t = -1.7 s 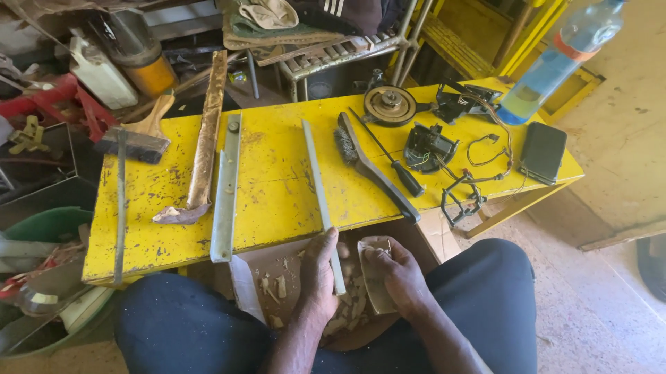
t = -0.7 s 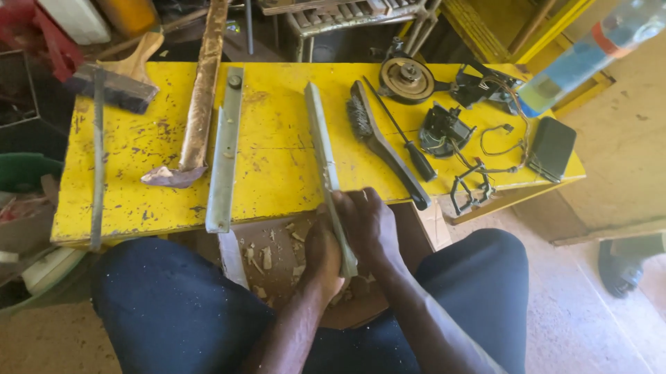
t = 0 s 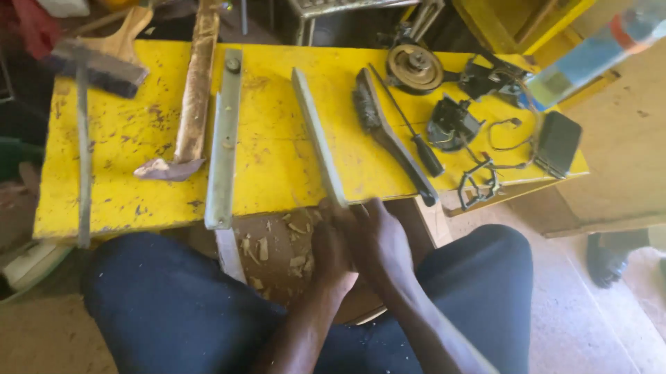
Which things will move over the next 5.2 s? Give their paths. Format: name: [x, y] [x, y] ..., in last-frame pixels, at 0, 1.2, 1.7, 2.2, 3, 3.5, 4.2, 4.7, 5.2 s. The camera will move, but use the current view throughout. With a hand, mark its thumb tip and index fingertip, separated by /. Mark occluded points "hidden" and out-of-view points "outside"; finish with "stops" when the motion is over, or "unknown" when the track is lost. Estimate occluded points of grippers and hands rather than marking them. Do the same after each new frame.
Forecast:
grey metal angle bar: [327, 166] [333, 167] [332, 169] [335, 183] [338, 180] [334, 172] [329, 177] [339, 183] [337, 180]
brown piece of sandpaper: [357, 213] hidden hidden hidden [362, 165] [339, 180] [325, 137] [308, 83] [326, 122]
left hand: [330, 198]/[350, 206] [327, 198]/[348, 225] [325, 198]/[348, 217] [334, 214]/[341, 198] [331, 204]/[377, 220] [335, 209]/[367, 216] [328, 218]/[356, 190] [329, 206]/[364, 219] [326, 204]/[362, 220]
right hand: [345, 208]/[360, 212] [304, 44]/[316, 65] [303, 89]/[320, 108] [332, 177]/[355, 186] [354, 160]/[370, 149] [334, 200]/[331, 188] [320, 151]/[315, 147] [303, 102]/[301, 108] [301, 103]/[296, 101]

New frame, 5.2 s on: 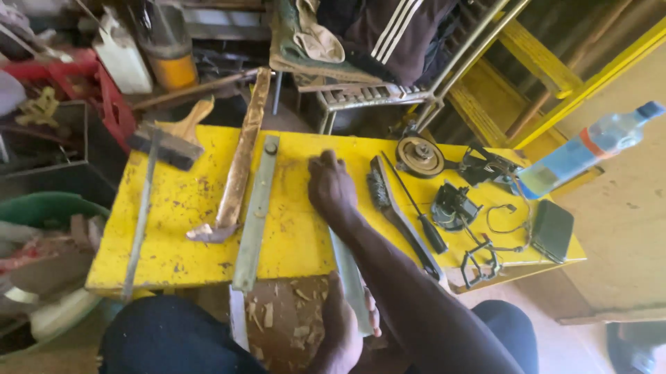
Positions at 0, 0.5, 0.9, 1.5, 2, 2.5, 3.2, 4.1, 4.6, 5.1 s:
grey metal angle bar: [342, 247] [339, 241] [340, 246] [346, 245] [344, 243] [345, 239] [342, 241] [342, 243] [340, 234] [350, 235]
brown piece of sandpaper: [336, 196] [349, 231] [360, 260] [434, 283] [401, 291] [394, 293] [367, 289] [362, 309] [363, 292] [364, 277]
left hand: [331, 270]/[364, 288] [331, 268]/[364, 284] [333, 266]/[366, 283] [334, 265]/[375, 278] [335, 267]/[371, 275] [347, 262]/[365, 270] [331, 258]/[366, 264] [355, 276]/[372, 286] [352, 267]/[380, 264] [357, 266]/[376, 277]
right hand: [316, 179]/[311, 177] [312, 165]/[306, 168] [362, 266]/[356, 250] [443, 273]/[416, 258] [405, 276]/[390, 265] [389, 274]/[384, 265] [359, 294]/[364, 283] [366, 289]/[367, 296] [343, 240]/[351, 241] [344, 231]/[351, 229]

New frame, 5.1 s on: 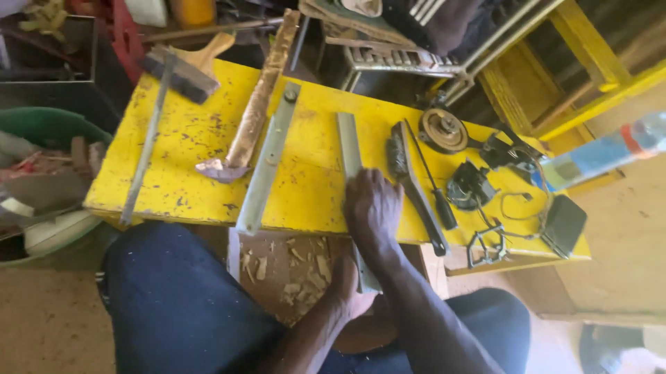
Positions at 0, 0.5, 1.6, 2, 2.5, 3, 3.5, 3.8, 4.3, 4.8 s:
grey metal angle bar: [357, 197] [355, 198] [371, 207] [371, 207] [371, 207] [371, 207] [371, 207] [371, 207] [359, 203] [344, 193]
brown piece of sandpaper: [369, 239] [371, 226] hidden hidden hidden hidden hidden hidden [399, 263] [424, 276]
left hand: [360, 229]/[378, 243] [360, 237]/[369, 254] [416, 259]/[410, 263] [407, 248]/[398, 255] [413, 266]/[389, 292] [416, 293]/[402, 310] [333, 215]/[354, 203] [338, 230]/[352, 218] [337, 182]/[363, 182] [320, 188]/[329, 171]
right hand: [353, 192]/[360, 191] [369, 221]/[384, 199] [421, 222]/[420, 242] [413, 209]/[413, 228] [397, 215]/[405, 241] [551, 171]/[535, 219] [448, 212]/[433, 240] [460, 206]/[439, 236] [408, 235]/[405, 238] [430, 248]/[427, 225]

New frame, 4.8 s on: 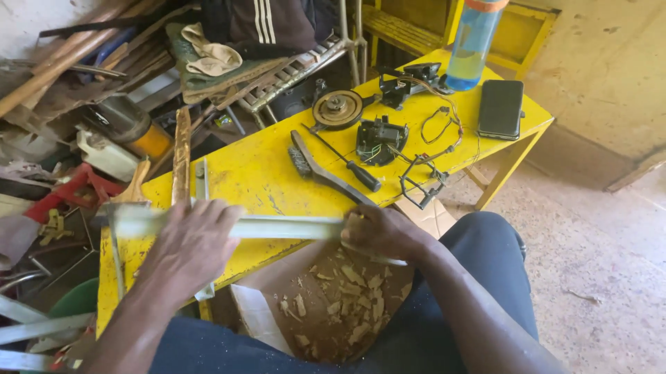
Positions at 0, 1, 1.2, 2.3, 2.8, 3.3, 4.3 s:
grey metal angle bar: [255, 226] [254, 239] [262, 237] [292, 267] [305, 262] [303, 260] [287, 256]
brown piece of sandpaper: [364, 249] [328, 262] [311, 273] [281, 222] [274, 215] [280, 224] [288, 224]
left hand: [233, 236]/[239, 217] [239, 236]/[247, 228] [244, 237]/[254, 227] [287, 267]/[304, 272] [290, 271]/[329, 266] [307, 270]/[332, 278] [271, 266]/[311, 257]
right hand: [344, 227]/[351, 205] [302, 244]/[308, 238] [290, 258]/[299, 256] [279, 220]/[288, 222] [271, 207]/[284, 212] [279, 220]/[287, 223] [266, 208]/[257, 191]

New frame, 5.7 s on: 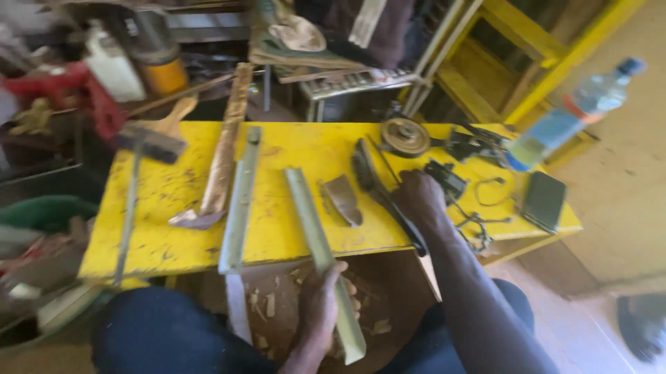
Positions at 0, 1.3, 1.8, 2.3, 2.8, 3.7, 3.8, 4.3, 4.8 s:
grey metal angle bar: [323, 260] [328, 253] [330, 256] [328, 247] [197, 315] [199, 296] [195, 296] [197, 301] [206, 302]
black-handled screwdriver: [401, 184] [317, 139] [322, 138] [347, 151] [112, 183] [55, 197] [40, 200] [27, 193] [111, 178]
left hand: [343, 262]/[349, 283] [333, 265]/[353, 277] [332, 266]/[352, 278] [341, 281]/[361, 281] [217, 326]/[243, 317] [214, 311]/[249, 302] [214, 307]/[245, 302] [211, 312]/[243, 301] [224, 302]/[246, 299]
right hand: [401, 189]/[401, 188] [313, 119]/[314, 152] [312, 121]/[318, 152] [340, 122]/[341, 167] [90, 145]/[133, 199] [28, 182]/[67, 213] [22, 175]/[62, 205] [4, 172]/[47, 206] [104, 150]/[120, 176]

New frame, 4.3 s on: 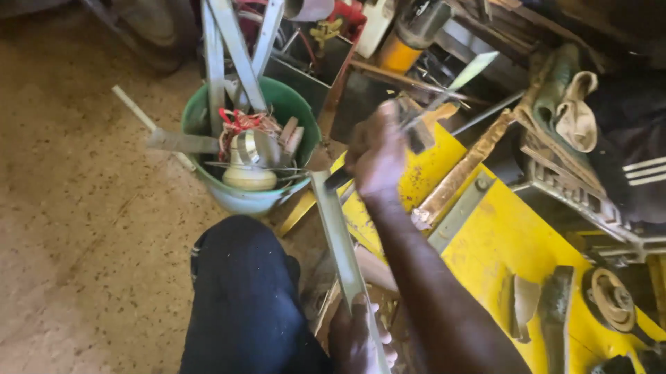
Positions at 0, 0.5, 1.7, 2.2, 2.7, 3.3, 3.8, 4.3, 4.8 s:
grey metal angle bar: [349, 272] [347, 276] hidden hidden [417, 292] [427, 297] [466, 350] stops
black-handled screwdriver: [398, 131] [417, 150] outside outside outside [585, 371] outside stops
black motor assembly with wires and plastic frame: outside outside outside outside [647, 367] [646, 373] stops
right hand: [392, 101]/[379, 141] [427, 124]/[415, 150] outside outside outside [589, 364]/[598, 355] [568, 373]/[569, 361] [526, 350]/[526, 341] [538, 363]/[532, 351]

